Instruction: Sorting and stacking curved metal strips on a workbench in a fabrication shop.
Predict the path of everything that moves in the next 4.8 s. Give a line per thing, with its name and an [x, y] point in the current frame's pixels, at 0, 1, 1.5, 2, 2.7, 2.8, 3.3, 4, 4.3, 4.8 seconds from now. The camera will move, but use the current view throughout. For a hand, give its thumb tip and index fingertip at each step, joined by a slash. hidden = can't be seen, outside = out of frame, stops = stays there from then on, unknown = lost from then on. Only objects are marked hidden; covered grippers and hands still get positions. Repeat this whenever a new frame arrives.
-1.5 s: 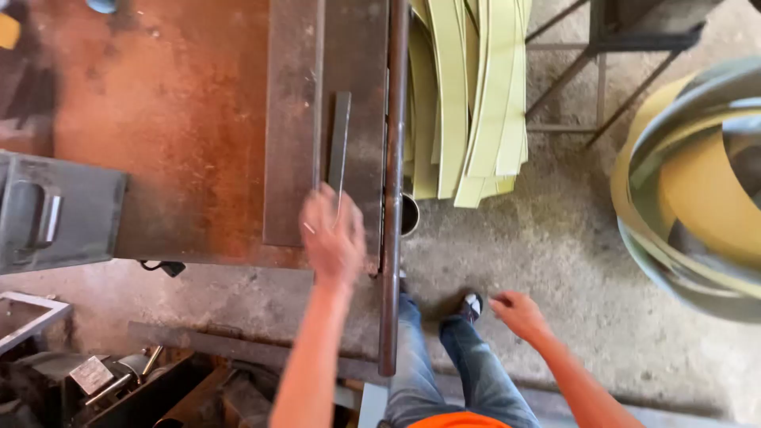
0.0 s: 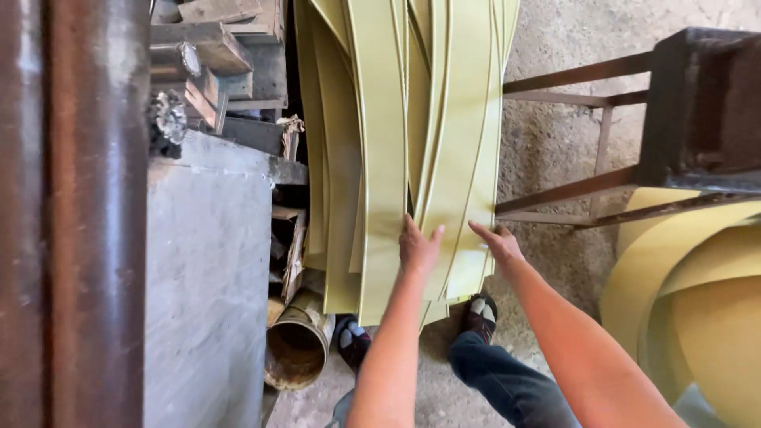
bundle of curved yellow metal strips: [434, 125] [427, 139] [423, 145] [425, 152] [432, 148] [442, 154] [494, 214] [472, 148] [404, 98] [39, 40]
left hand: [443, 226]/[407, 211] [379, 216]/[327, 193] [365, 205]/[348, 224] [371, 203]/[353, 224] [417, 227]/[405, 223] [424, 233]/[381, 229] [484, 357]/[421, 342] outside unknown
right hand: [469, 223]/[491, 223] [470, 228]/[466, 229] [467, 227]/[464, 226] [466, 231]/[463, 231] [453, 242]/[453, 238] [460, 249]/[466, 238] [543, 383]/[542, 349] [517, 421]/[504, 351] outside outside

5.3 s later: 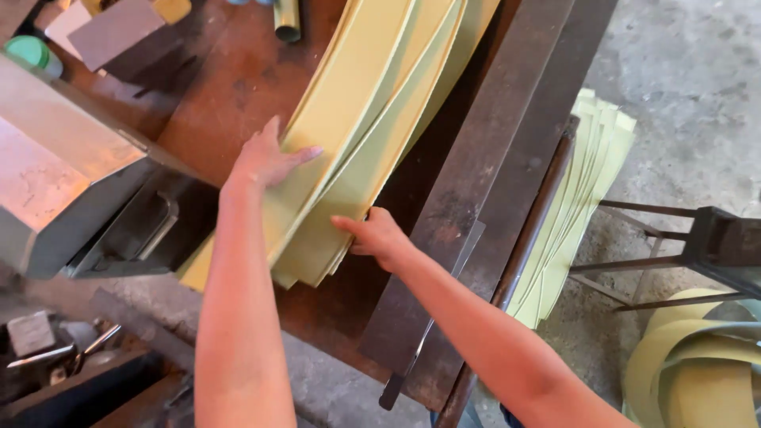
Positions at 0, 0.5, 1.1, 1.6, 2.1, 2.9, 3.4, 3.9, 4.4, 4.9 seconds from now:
bundle of curved yellow metal strips: [363, 113] [350, 126] stops
bundle of curved yellow metal strips: [577, 202] [577, 202] [577, 202] [577, 202] [527, 199] [530, 203] [541, 202] [584, 225] [604, 232] [646, 216]
left hand: [315, 159]/[270, 131] [180, 269]/[201, 276] [229, 223]/[192, 232] [512, 258]/[500, 255] [493, 243]/[466, 232] [492, 226]/[464, 224] [523, 237]/[491, 236] [554, 262]/[518, 252] [580, 261]/[547, 242] [616, 244]/[584, 217]
right hand: [339, 217]/[340, 215] [532, 247]/[526, 251] [524, 327]/[517, 330] [548, 293]/[545, 298] [511, 243]/[511, 250] [526, 242]/[518, 241] [535, 236]/[535, 240] [563, 271]/[555, 278] [573, 271]/[554, 273] [604, 252]/[579, 249]

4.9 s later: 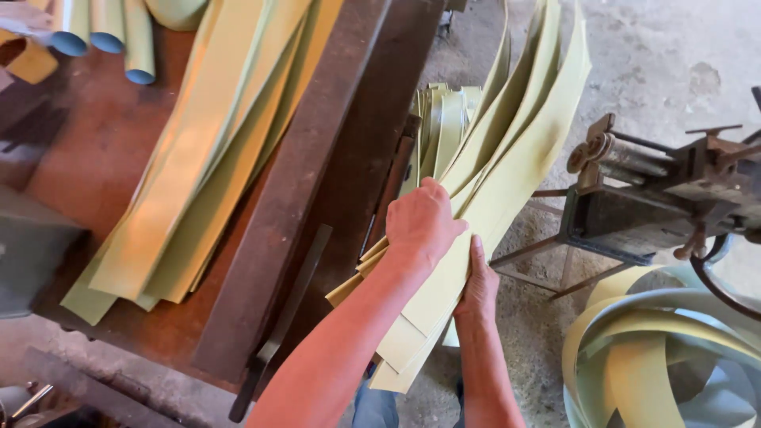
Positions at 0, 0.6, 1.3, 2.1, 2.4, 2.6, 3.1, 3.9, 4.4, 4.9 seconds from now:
bundle of curved yellow metal strips: [482, 190] [354, 122] [177, 148] [192, 176] stops
bundle of curved yellow metal strips: hidden hidden [416, 180] [416, 180] [416, 180] [416, 180] [425, 209] [438, 228] [454, 228] [431, 207]
left hand: [465, 226]/[429, 203] [340, 190]/[281, 178] [141, 185]/[120, 184] [252, 196]/[230, 190] [407, 257]/[400, 258] [394, 271]/[384, 269] [384, 266]/[355, 257] [386, 295]/[381, 306] [416, 317]/[407, 327] [406, 244]/[385, 233]
right hand: [478, 240]/[461, 241] [383, 194]/[386, 205] [187, 195]/[210, 203] [459, 304]/[455, 311] [462, 298]/[463, 306] [456, 293]/[461, 300] [451, 290]/[451, 300] [475, 282]/[468, 296] [477, 268]/[472, 281] [444, 249]/[463, 254]

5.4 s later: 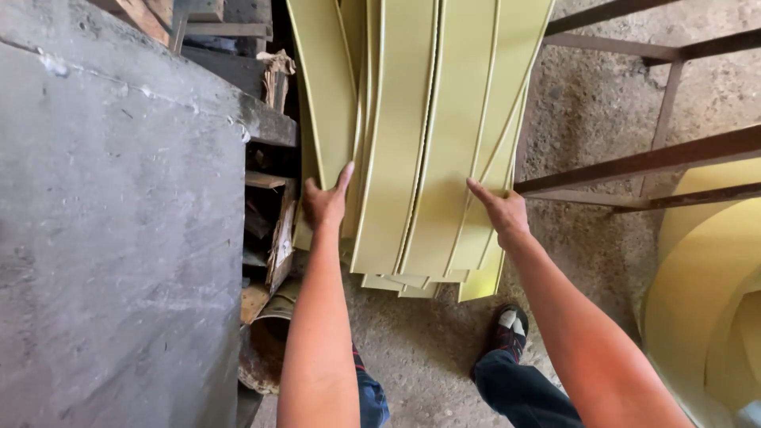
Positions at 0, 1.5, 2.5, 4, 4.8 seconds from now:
left hand: [352, 167]/[312, 180] outside unknown
right hand: [471, 186]/[505, 190] outside/[760, 148] unknown

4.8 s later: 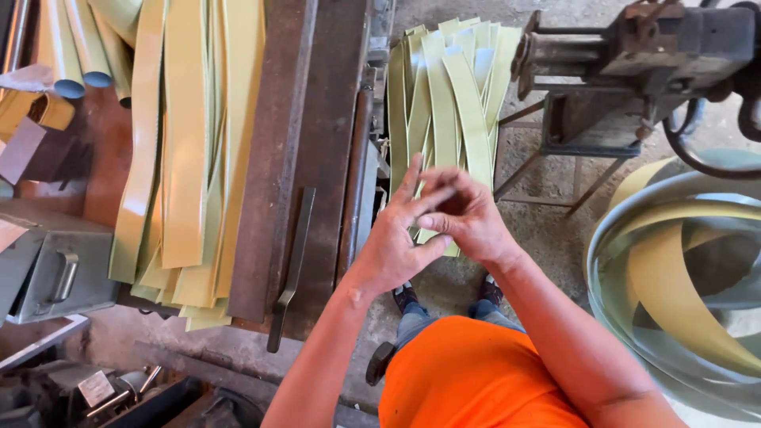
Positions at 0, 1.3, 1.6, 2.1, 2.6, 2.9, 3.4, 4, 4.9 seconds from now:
bundle of curved yellow metal strips: [449, 125] [449, 125] [449, 125] [449, 125] [449, 125] [449, 125] [449, 125] [449, 125] [424, 156]
left hand: [445, 242]/[455, 184] [461, 223]/[452, 142] [435, 213]/[438, 145] [435, 201]/[438, 154] [448, 232]/[453, 183] [452, 255]/[466, 215] [455, 250]/[468, 214] [455, 308]/[447, 306] [395, 194]/[373, 188]
right hand: [425, 220]/[425, 186] [459, 184]/[456, 179] [449, 192]/[448, 183] [450, 197]/[452, 192] [456, 201]/[458, 165] [436, 239]/[431, 211] [435, 237]/[434, 222] [486, 324]/[492, 325] [463, 206]/[467, 219]

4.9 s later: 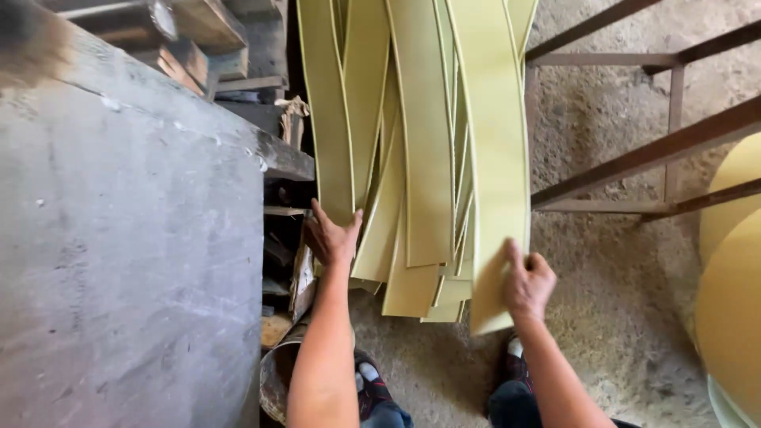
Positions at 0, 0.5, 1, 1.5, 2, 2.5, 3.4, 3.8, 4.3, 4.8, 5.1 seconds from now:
bundle of curved yellow metal strips: [434, 131] [422, 131] [424, 132] [427, 131] [448, 122] [450, 133] [513, 62] hidden hidden hidden hidden
left hand: [363, 217]/[315, 205] [403, 238]/[361, 227] [384, 193]/[328, 188] [396, 177]/[359, 192] [439, 175]/[389, 178] [422, 146]/[408, 166] [510, 121]/[448, 101] unknown
right hand: [514, 248]/[520, 275] [450, 201]/[475, 209] [446, 199]/[472, 222] [444, 207]/[459, 220] [476, 195]/[469, 199] [465, 186]/[472, 197] [572, 182]/[576, 176] unknown

